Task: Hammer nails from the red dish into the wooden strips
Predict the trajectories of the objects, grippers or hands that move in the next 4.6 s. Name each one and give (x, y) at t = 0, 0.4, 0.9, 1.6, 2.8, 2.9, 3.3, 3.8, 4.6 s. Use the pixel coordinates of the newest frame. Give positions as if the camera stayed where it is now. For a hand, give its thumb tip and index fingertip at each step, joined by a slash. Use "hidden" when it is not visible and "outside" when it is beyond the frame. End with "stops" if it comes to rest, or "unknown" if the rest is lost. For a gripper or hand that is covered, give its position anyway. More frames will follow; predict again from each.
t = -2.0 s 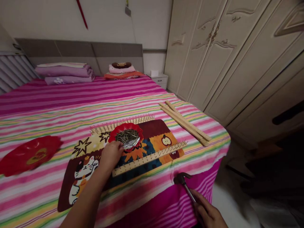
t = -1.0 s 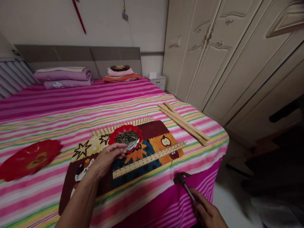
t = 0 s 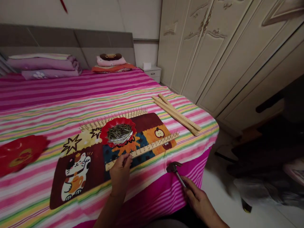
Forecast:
claw hammer: (182, 182) (183, 182) (180, 185) (147, 167) (181, 178) (182, 177) (181, 177) (181, 178) (182, 180)
small metal nail: hidden hidden hidden hidden hidden hidden hidden (119, 141) (125, 159)
left hand: (131, 156)/(130, 155) (131, 156)/(130, 154) (132, 157)/(134, 156) (132, 158)/(135, 157) (118, 140)/(119, 142) (118, 141)/(119, 143) (118, 138)/(117, 140) (120, 144)/(119, 142) (125, 161)/(124, 159)

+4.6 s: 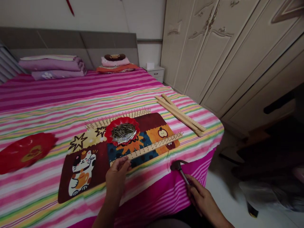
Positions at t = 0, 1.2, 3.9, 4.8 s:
claw hammer: (186, 180) (159, 172) (180, 180) (181, 181)
small metal nail: hidden hidden (121, 135) (125, 159)
left hand: (129, 159)/(128, 158) (131, 158)/(133, 158) (122, 135)/(120, 135) (125, 160)/(123, 159)
right hand: (187, 184)/(184, 175) (163, 179)/(156, 166) (184, 184)/(179, 176) (185, 185)/(180, 176)

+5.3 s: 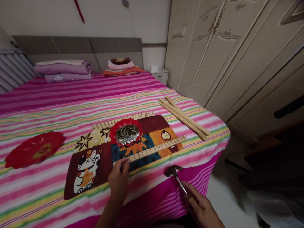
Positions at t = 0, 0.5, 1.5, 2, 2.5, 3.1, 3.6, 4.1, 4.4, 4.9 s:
claw hammer: (168, 178) (148, 169) (183, 181) (183, 180) (182, 179) (182, 180) (183, 182) (183, 183) (175, 182) (139, 170)
small metal nail: hidden hidden hidden hidden (124, 138) (119, 158) (122, 161) (123, 161) (125, 160) hidden
left hand: (129, 161)/(128, 160) (130, 163)/(130, 160) (119, 152)/(119, 150) (125, 141)/(126, 143) (125, 138)/(124, 138) (119, 159)/(118, 157) (122, 162)/(121, 162) (123, 161)/(122, 161) (124, 163)/(124, 161) (125, 164)/(126, 162)

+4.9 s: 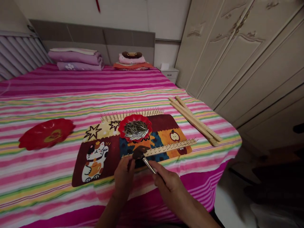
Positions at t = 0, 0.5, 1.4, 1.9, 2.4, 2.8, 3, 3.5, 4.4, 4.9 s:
claw hammer: (151, 168) (163, 175) (190, 186) (189, 185) (189, 185) (189, 185) (190, 186) (190, 188) (144, 170) (142, 170)
small metal nail: hidden hidden hidden hidden (123, 143) (121, 160) (125, 159) (127, 157) hidden hidden
left hand: (134, 159)/(134, 157) (133, 159)/(134, 158) (132, 136)/(132, 139) (134, 134)/(133, 137) (122, 144)/(123, 141) (121, 160)/(120, 157) (124, 160)/(123, 157) (126, 159)/(126, 156) (128, 161)/(129, 160) (128, 161)/(130, 161)
right hand: (156, 174)/(147, 161) (166, 184)/(159, 166) (195, 192)/(189, 182) (194, 191)/(188, 181) (194, 192)/(188, 182) (194, 192)/(188, 182) (194, 193)/(188, 182) (193, 196)/(188, 184) (147, 177)/(139, 162) (147, 178)/(138, 163)

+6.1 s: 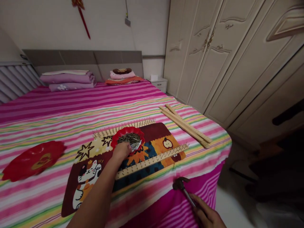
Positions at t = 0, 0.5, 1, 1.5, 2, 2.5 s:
claw hammer: hidden hidden (189, 199) (190, 199) (159, 194) (128, 186)
small metal nail: hidden (122, 150) (114, 174) (116, 175) (118, 176) hidden
left hand: (129, 150)/(130, 152) (120, 151)/(122, 149) (113, 176)/(113, 173) (116, 176)/(116, 174) (118, 178)/(118, 178) (117, 180)/(118, 179)

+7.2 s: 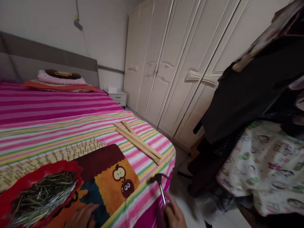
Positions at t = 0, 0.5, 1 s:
claw hammer: (163, 196) (169, 160) (167, 182)
right hand: (165, 196)/(163, 187) (166, 158)/(166, 156) (163, 172)/(161, 169)

